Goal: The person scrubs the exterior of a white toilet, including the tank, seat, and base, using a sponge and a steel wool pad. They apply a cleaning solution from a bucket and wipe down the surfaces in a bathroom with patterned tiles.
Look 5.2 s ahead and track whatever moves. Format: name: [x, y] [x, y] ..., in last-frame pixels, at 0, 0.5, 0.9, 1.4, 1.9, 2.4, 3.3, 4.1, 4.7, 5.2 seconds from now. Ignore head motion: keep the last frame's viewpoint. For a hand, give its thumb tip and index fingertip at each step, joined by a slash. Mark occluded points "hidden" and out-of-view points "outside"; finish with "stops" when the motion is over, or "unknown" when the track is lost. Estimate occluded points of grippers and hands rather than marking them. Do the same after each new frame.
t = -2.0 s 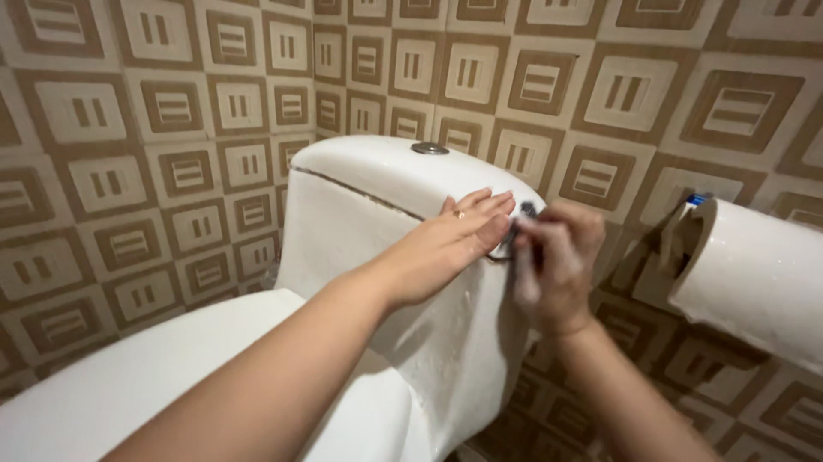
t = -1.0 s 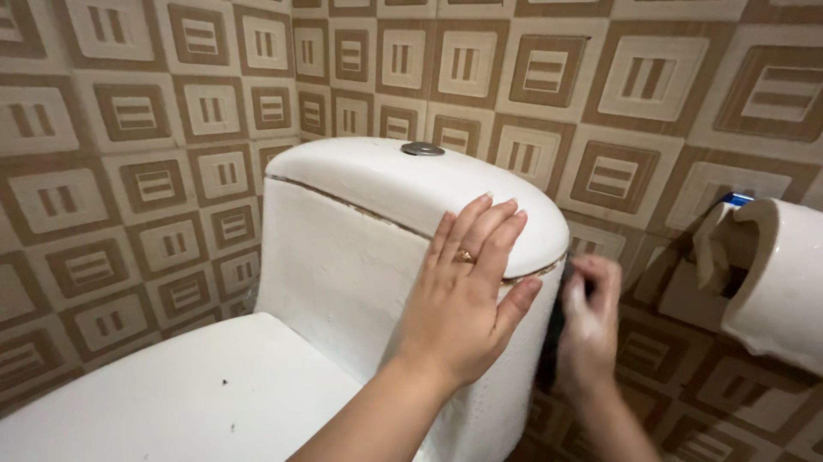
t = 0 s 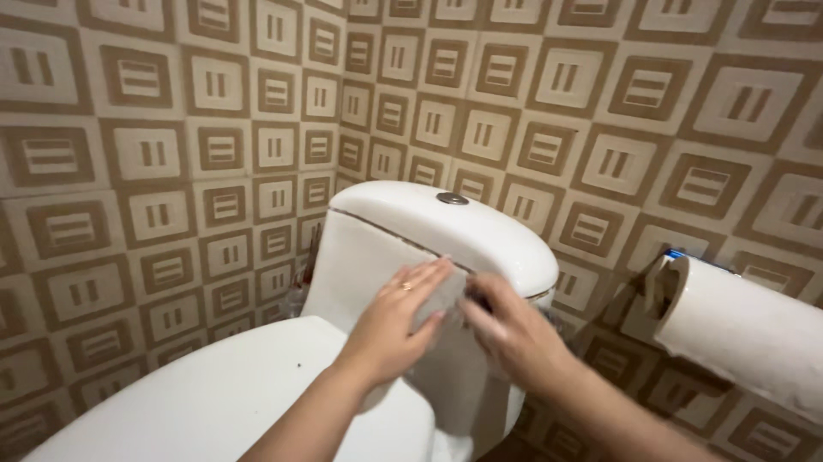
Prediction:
dark steel wool pad: [473, 303] [458, 312] [406, 269] [430, 249] [447, 405] [398, 311] [350, 243] [314, 268] [352, 268] [338, 184]
left hand: [442, 313]/[449, 261] [355, 325]/[354, 265] [346, 291]/[335, 236] [320, 313]/[323, 257] [325, 317]/[335, 261] [317, 312]/[323, 258] [277, 293]/[270, 240] [262, 284]/[245, 233] [254, 269]/[233, 213] [263, 253]/[248, 202]
right hand: [480, 327]/[468, 306] [470, 369]/[483, 350] [438, 311]/[404, 275] [454, 297]/[426, 266] [475, 447]/[464, 438] [425, 352]/[398, 325] [368, 279]/[338, 256] [339, 305]/[313, 289] [378, 280]/[370, 273] [337, 218]/[319, 187]

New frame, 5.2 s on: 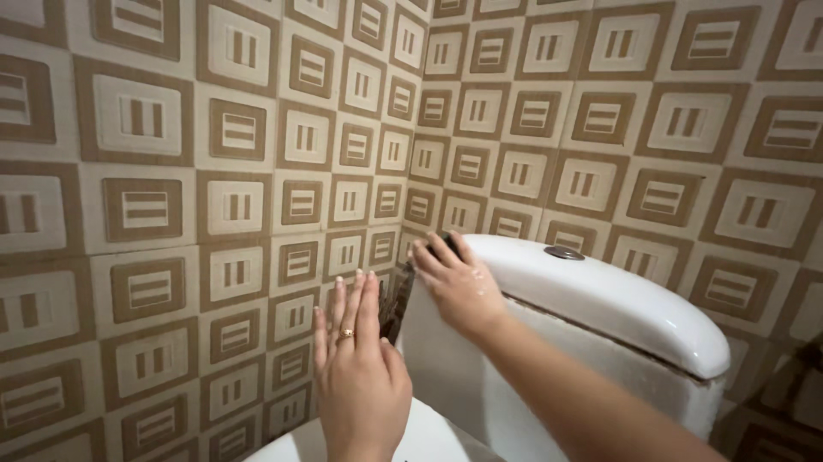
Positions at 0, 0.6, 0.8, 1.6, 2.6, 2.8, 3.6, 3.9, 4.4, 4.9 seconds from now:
dark steel wool pad: [435, 249] [580, 316] [577, 318] [485, 286] [476, 387] [466, 349] [461, 393] [556, 443] [516, 336] outside
left hand: [379, 339]/[366, 277] [369, 364]/[353, 299] [377, 368]/[361, 300] [391, 372]/[382, 304] [391, 369]/[385, 306] [395, 371]/[388, 306] [394, 371]/[393, 307] [397, 375]/[400, 311] [421, 385]/[432, 318] [421, 386]/[435, 316]
right hand: [433, 288]/[413, 253] [597, 367]/[595, 341] [603, 371]/[595, 347] [500, 326]/[502, 315] [481, 436]/[449, 395] [486, 397]/[439, 358] [490, 438]/[478, 426] outside [542, 381]/[501, 352] outside

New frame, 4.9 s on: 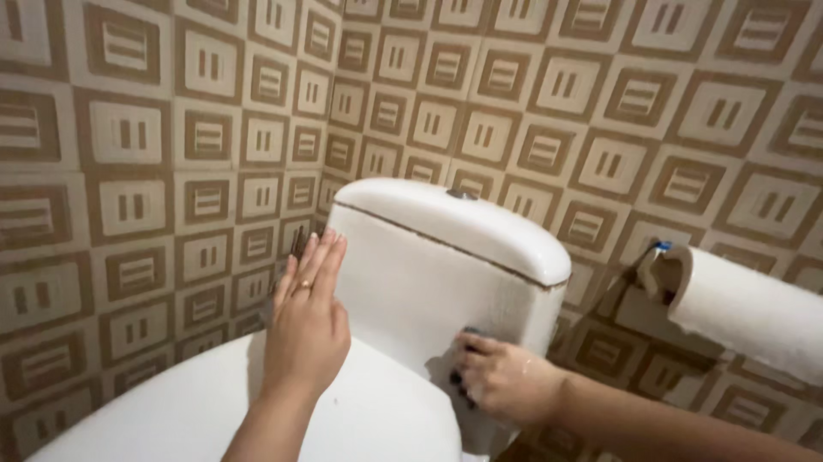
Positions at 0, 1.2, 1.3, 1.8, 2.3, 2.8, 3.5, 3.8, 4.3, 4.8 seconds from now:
dark steel wool pad: [465, 364] [623, 273] [622, 280] [578, 374] [566, 390] [551, 433] [563, 385] [593, 380] [574, 391] [634, 327]
left hand: [326, 296]/[338, 238] [458, 319]/[478, 271] [473, 332]/[489, 281] [490, 350]/[506, 298] [511, 367]/[528, 311] [507, 376]/[529, 315] [497, 377]/[527, 316] stops
right hand: [482, 397]/[473, 380] [551, 275]/[553, 254] [554, 258]/[551, 243] [518, 408]/[512, 377] [543, 378]/[546, 353] [498, 450]/[505, 409] [549, 373]/[550, 362] [533, 387]/[546, 350] [554, 363]/[554, 343] [547, 315]/[554, 282]

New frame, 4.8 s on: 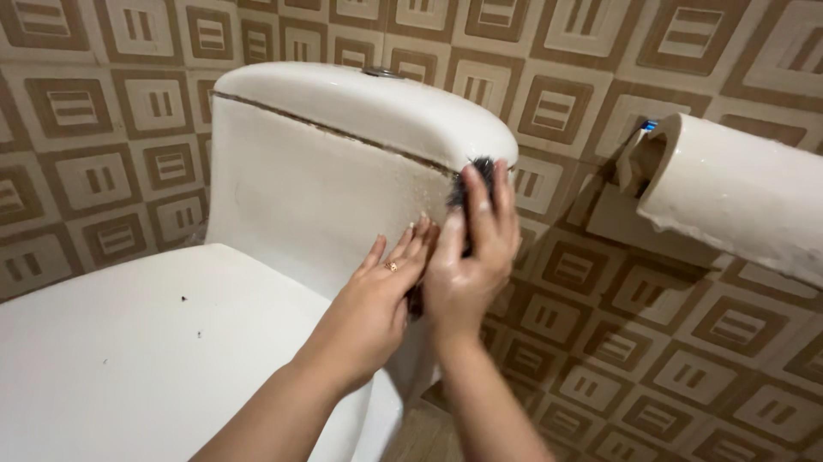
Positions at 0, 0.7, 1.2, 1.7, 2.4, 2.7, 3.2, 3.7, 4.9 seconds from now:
dark steel wool pad: [473, 190] [493, 272] [483, 376] outside outside stops
yellow-green sponge: hidden hidden outside outside outside outside outside outside [467, 429]
left hand: [394, 291]/[437, 224] [393, 284]/[435, 222] [394, 292]/[433, 229] [424, 339]/[488, 299] outside outside outside outside outside
right hand: [458, 217]/[468, 172] [494, 227]/[475, 237] [468, 344]/[461, 355] [533, 430]/[530, 450] outside outside outside outside [477, 420]/[475, 409]

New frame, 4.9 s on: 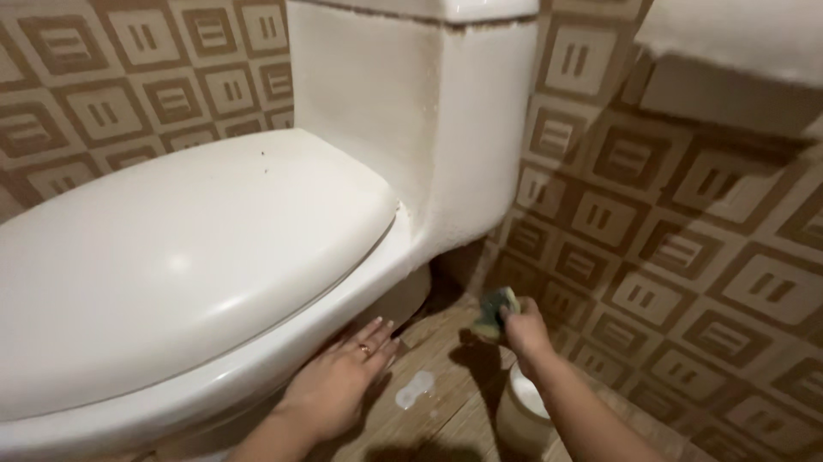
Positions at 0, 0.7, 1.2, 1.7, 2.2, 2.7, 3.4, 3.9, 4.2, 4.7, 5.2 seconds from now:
yellow-green sponge: [495, 314] [425, 280] [405, 261] [394, 319] [415, 275] [420, 263] [424, 246] [391, 280] [389, 282] [385, 286] [393, 270]
left hand: [376, 379]/[395, 340] [381, 372]/[385, 319] [399, 361]/[395, 297] [381, 372]/[378, 332] [375, 382]/[377, 333] [375, 381]/[372, 330] [374, 356]/[388, 307] [372, 350]/[386, 295] [370, 350]/[383, 295] [369, 349]/[382, 295] [378, 349]/[389, 293]
right hand: [504, 306]/[507, 300] [419, 289]/[438, 278] [408, 290]/[406, 263] [393, 338]/[394, 328] [413, 299]/[426, 283] [418, 274]/[428, 265] [411, 252]/[429, 236] [381, 314]/[384, 289] [414, 239]/[412, 233] [385, 319]/[384, 293] [388, 296]/[391, 285]

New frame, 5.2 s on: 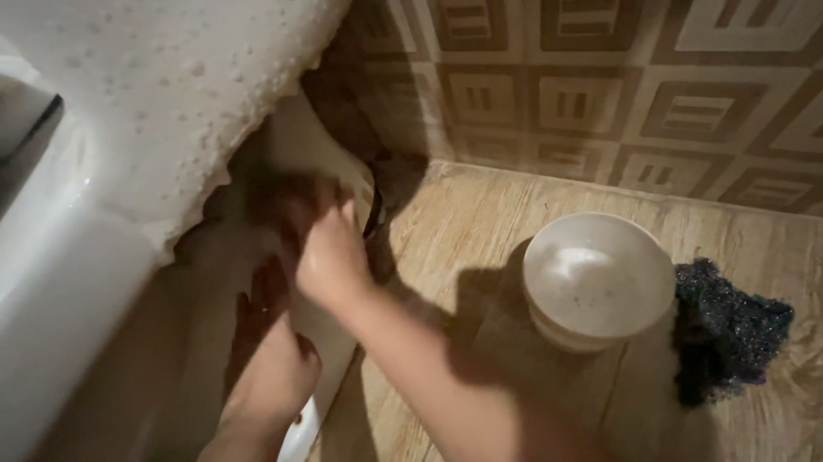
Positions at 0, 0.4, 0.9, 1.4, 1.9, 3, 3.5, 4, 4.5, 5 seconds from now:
yellow-green sponge: [285, 199] [288, 138] [285, 220] [289, 251] [293, 284] hidden hidden [279, 369] [298, 392] [315, 300]
left hand: [295, 335]/[271, 246] [316, 337]/[301, 322] [307, 345]/[285, 316] [301, 352]/[267, 290] [286, 397]/[282, 335] outside/[232, 401] outside/[219, 406] outside/[203, 433] outside outside
right hand: [296, 242]/[295, 223] [290, 173]/[290, 135] [328, 272]/[322, 256] [296, 110]/[283, 91] [308, 319]/[302, 307] [223, 303]/[215, 293] [232, 434]/[230, 420] [282, 363]/[289, 358] [317, 393]/[298, 391] [314, 328]/[313, 305]

